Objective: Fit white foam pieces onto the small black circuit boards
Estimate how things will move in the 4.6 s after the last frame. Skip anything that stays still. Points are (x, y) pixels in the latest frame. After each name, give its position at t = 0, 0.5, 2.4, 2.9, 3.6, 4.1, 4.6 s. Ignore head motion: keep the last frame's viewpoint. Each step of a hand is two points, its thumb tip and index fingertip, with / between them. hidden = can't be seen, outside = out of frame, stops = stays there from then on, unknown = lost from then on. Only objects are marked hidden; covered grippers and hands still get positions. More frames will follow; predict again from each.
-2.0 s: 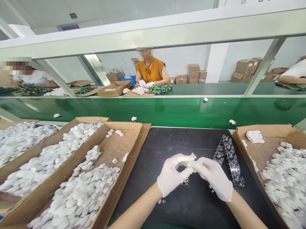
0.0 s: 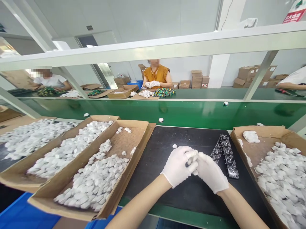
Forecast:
left hand: (193, 161)/(197, 155) (183, 174)/(183, 170) (153, 168)/(155, 167) (154, 168)/(157, 166) (155, 168)/(157, 168) (170, 189)/(173, 183) (190, 176)/(190, 175)
right hand: (197, 153)/(193, 159) (201, 190)/(192, 177) unknown

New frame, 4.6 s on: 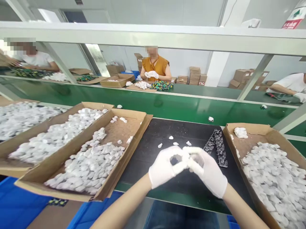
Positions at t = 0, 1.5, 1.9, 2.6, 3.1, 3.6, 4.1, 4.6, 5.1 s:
small black circuit board with yellow component: hidden (179, 159) (180, 147) (179, 149) (184, 148) (183, 149) (183, 151) stops
white foam piece: (188, 143) (187, 139) hidden hidden hidden hidden hidden (187, 151) (186, 151)
small round white foam piece: (185, 157) (162, 130) stops
left hand: (188, 162)/(187, 161) (178, 165)/(180, 154) (180, 149)/(181, 142) (182, 148)/(182, 141) (188, 153)/(186, 138) (189, 154)/(190, 141) (189, 154)/(191, 142) (188, 153)/(192, 142) (190, 156)/(191, 144)
right hand: (186, 160)/(185, 151) (189, 142)/(185, 140) (185, 144)/(183, 142) (183, 146)/(181, 143) (182, 147)/(182, 153) (184, 144)/(188, 153) (182, 147)/(181, 149) (187, 143)/(181, 151) (185, 143)/(179, 150)

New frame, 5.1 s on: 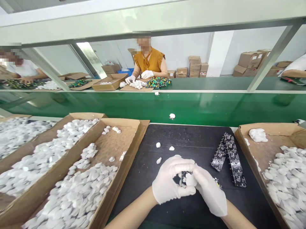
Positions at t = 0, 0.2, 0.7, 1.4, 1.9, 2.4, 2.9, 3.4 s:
white foam piece: (190, 180) (190, 176) (191, 176) (188, 185) (187, 184) (190, 178) (188, 182) (184, 179)
left hand: (196, 186)/(196, 169) (194, 182)/(195, 168) (195, 181)/(198, 169) (198, 201)/(198, 175) (196, 195)/(197, 175) (191, 178)/(194, 169) (197, 188)/(197, 171) (182, 192)/(192, 166)
right hand: (187, 168)/(180, 175) (182, 176)/(180, 177) (183, 178)/(186, 178) (188, 175)/(194, 191) (184, 179)/(192, 187) (183, 180)/(183, 180) (185, 175)/(190, 184) (190, 171)/(177, 172)

